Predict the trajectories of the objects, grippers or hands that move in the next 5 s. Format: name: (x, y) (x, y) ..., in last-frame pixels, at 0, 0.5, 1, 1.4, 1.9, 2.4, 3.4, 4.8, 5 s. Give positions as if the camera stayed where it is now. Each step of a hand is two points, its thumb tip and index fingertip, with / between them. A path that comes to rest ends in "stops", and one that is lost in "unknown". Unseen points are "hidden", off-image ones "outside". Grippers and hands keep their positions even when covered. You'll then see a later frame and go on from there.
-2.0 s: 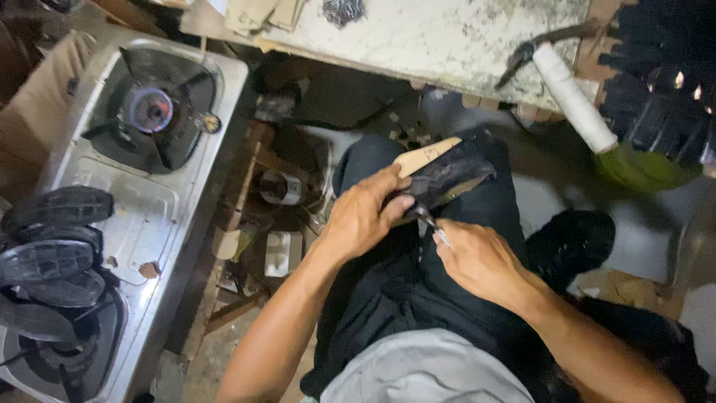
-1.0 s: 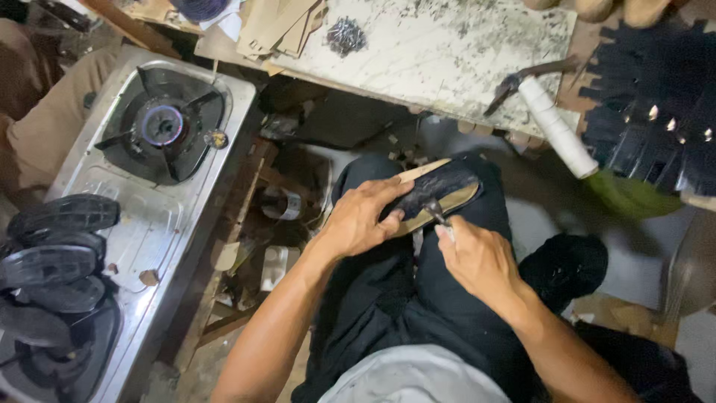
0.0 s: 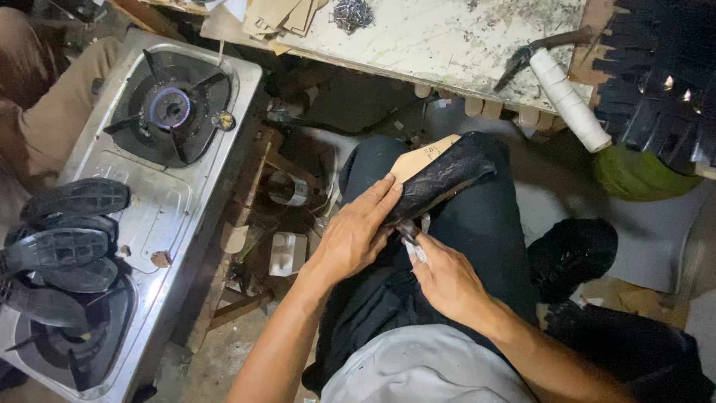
black shoe upper on a wooden last: (434, 177) (428, 179) (430, 179) (430, 179) (428, 182) (428, 181) (441, 160) (439, 186) (437, 186)
metal pincers with white-wrapped handles: (415, 246) (415, 236) (414, 238) (420, 260) (445, 236) (424, 224) (415, 270) (445, 247) (443, 244)
left hand: (387, 232)/(396, 184) (385, 222)/(399, 182) (400, 201)/(404, 180) (401, 209)/(408, 181) (388, 224)/(401, 175) (384, 226)/(400, 173) (481, 169)/(501, 124) (402, 237)/(411, 201) (401, 234)/(410, 199)
right hand: (414, 255)/(410, 230) (424, 252)/(419, 226) (420, 252)/(418, 225) (415, 269)/(414, 259) (431, 230)/(432, 222) (422, 234)/(433, 233) (414, 279)/(413, 255) (442, 254)/(440, 224) (442, 253)/(439, 222)

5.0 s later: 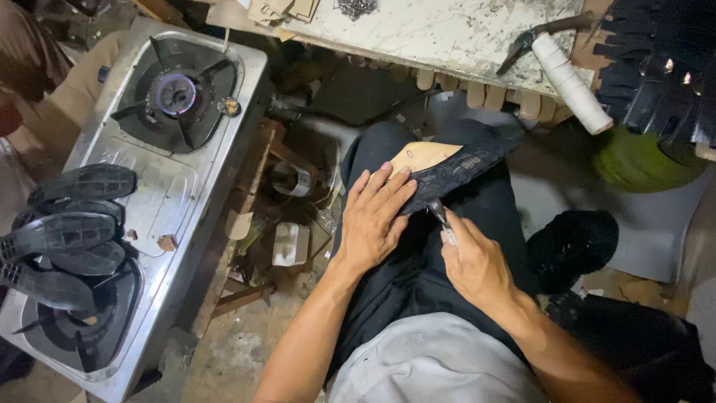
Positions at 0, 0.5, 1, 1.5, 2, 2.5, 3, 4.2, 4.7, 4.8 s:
black shoe upper on a wooden last: (441, 170) (448, 165) (451, 164) (455, 168) (457, 158) (453, 151) (451, 149) (446, 168) (429, 179) (441, 175)
metal pincers with white-wrapped handles: (446, 228) (441, 229) (468, 216) (471, 218) (487, 203) (473, 179) (476, 170) (439, 226) (462, 157) (458, 106)
left hand: (405, 219)/(414, 183) (424, 197)/(434, 165) (422, 203)/(436, 167) (428, 199)/(439, 162) (424, 178)/(430, 145) (422, 171)/(427, 139) (421, 167)/(426, 134) (398, 210)/(401, 190) (384, 200)/(384, 175) (390, 198)/(390, 174)
right hand: (445, 237)/(443, 207) (439, 236)/(439, 211) (473, 234)/(463, 211) (473, 235)/(474, 201) (475, 204)/(487, 187) (461, 188)/(468, 187) (467, 176)/(476, 179) (436, 234)/(419, 227) (464, 171)/(477, 174) (465, 124)/(472, 124)

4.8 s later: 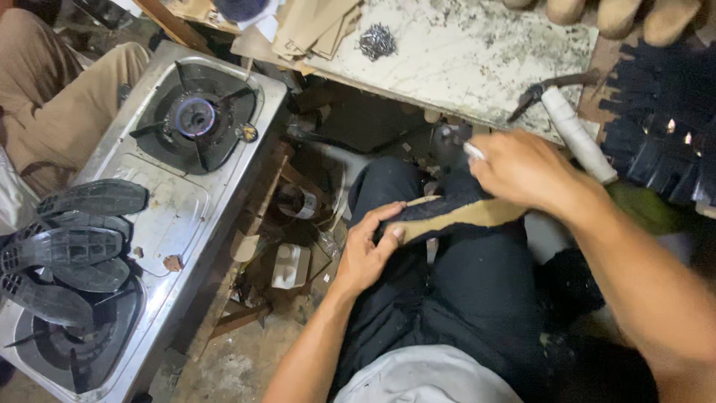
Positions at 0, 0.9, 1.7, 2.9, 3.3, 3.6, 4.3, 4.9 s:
black shoe upper on a wooden last: (450, 212) (439, 205) (446, 204) (448, 194) (431, 271) (448, 274) (462, 285) (449, 282)
metal pincers with white-wrapped handles: (469, 147) (439, 268) (437, 256) (464, 220) (488, 248) (482, 266) (501, 251) (491, 267)
left hand: (398, 231)/(400, 206) (401, 245)/(398, 224) (395, 244)/(403, 236) (386, 222)/(392, 216) (412, 251)/(419, 211) (438, 241)/(446, 203) (468, 251)/(480, 206) (457, 231)/(468, 226)
right hand: (475, 165)/(481, 164) (439, 285)/(427, 271) (444, 273)/(443, 257) (454, 225)/(462, 226) (476, 255)/(473, 272) (477, 278)/(470, 288) (495, 264)/(483, 254) (494, 283)/(503, 282)

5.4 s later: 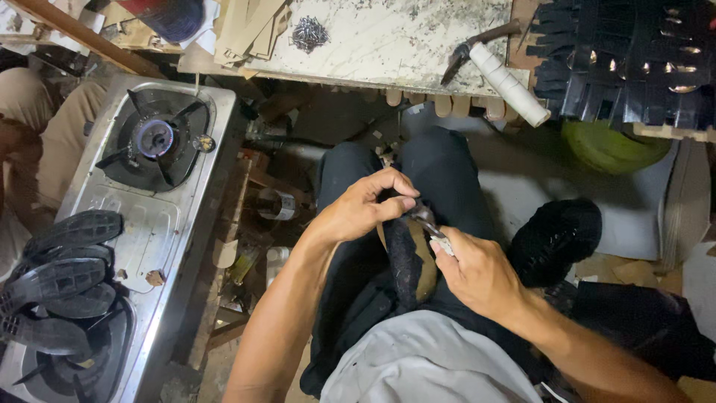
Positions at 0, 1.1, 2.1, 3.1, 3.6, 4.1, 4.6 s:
metal pincers with white-wrapped handles: (440, 238) (444, 226) (459, 213) (457, 218) (449, 232) (457, 233) (457, 240)
left hand: (407, 207)/(412, 201) (418, 228)/(409, 167) (430, 207)/(431, 164) (432, 209)/(438, 167) (425, 206)/(436, 181) (423, 208)/(432, 182) (418, 217)/(431, 182)
right hand: (436, 244)/(439, 239) (447, 241)/(450, 246) (465, 229)/(458, 199) (467, 240)/(463, 198) (450, 240)/(452, 203) (461, 251)/(458, 215) (455, 254)/(450, 226)

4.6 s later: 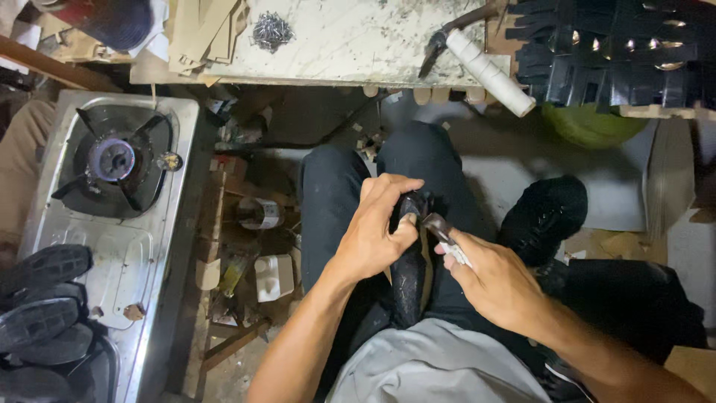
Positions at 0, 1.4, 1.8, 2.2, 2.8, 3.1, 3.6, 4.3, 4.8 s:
metal pincers with white-wrapped handles: (449, 243) (451, 255) (447, 257) (433, 236) (434, 234) (431, 232) (473, 251) (443, 276) (435, 235)
left hand: (407, 224)/(417, 185) (420, 223)/(421, 202) (419, 212)/(413, 195) (400, 201)/(406, 188) (395, 218)/(398, 191) (399, 226)/(404, 194) (365, 186)/(388, 186) (371, 182)/(393, 187) (386, 219)/(391, 189)
right hand: (448, 258)/(441, 229) (446, 266)/(444, 243) (443, 264)/(441, 242) (427, 241)/(439, 242) (431, 246)/(439, 241) (428, 241)/(440, 240) (445, 252)/(439, 236) (423, 251)/(431, 240) (433, 247)/(444, 245)

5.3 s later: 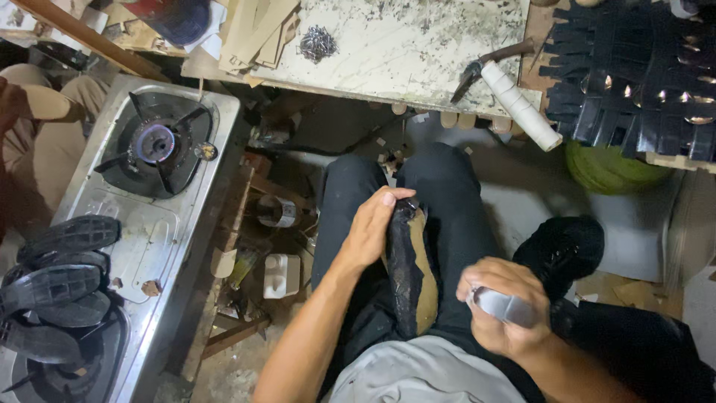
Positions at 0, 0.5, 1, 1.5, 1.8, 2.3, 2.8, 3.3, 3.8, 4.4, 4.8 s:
black shoe upper on a wooden last: (411, 266) (409, 272) (368, 220) (350, 212) (350, 212) (365, 220) (360, 227) (369, 228) (365, 232) (392, 203) (402, 199)
metal pincers with white-wrapped handles: (499, 305) (430, 248) (412, 231) (389, 220) (379, 240) (388, 243) (381, 259) (386, 269) (398, 283) (444, 320) (437, 309)
left hand: (388, 196)/(412, 198) (379, 196)/(399, 200) (360, 217)/(359, 190) (351, 217)/(340, 185) (339, 227)/(328, 199) (353, 236)/(352, 209) (347, 236)/(348, 213) (355, 246)/(356, 221) (364, 263)/(369, 231) (326, 216)/(335, 197) (368, 236)/(356, 194)
right hand: (451, 276)/(459, 264) (424, 254)/(439, 255) (410, 243)/(412, 251) (407, 233)/(385, 194) (390, 252)/(371, 212) (402, 264)/(385, 222) (388, 272)/(378, 234) (389, 278)/(385, 239) (399, 296)/(395, 272) (448, 303)/(437, 266) (494, 152)/(502, 125)

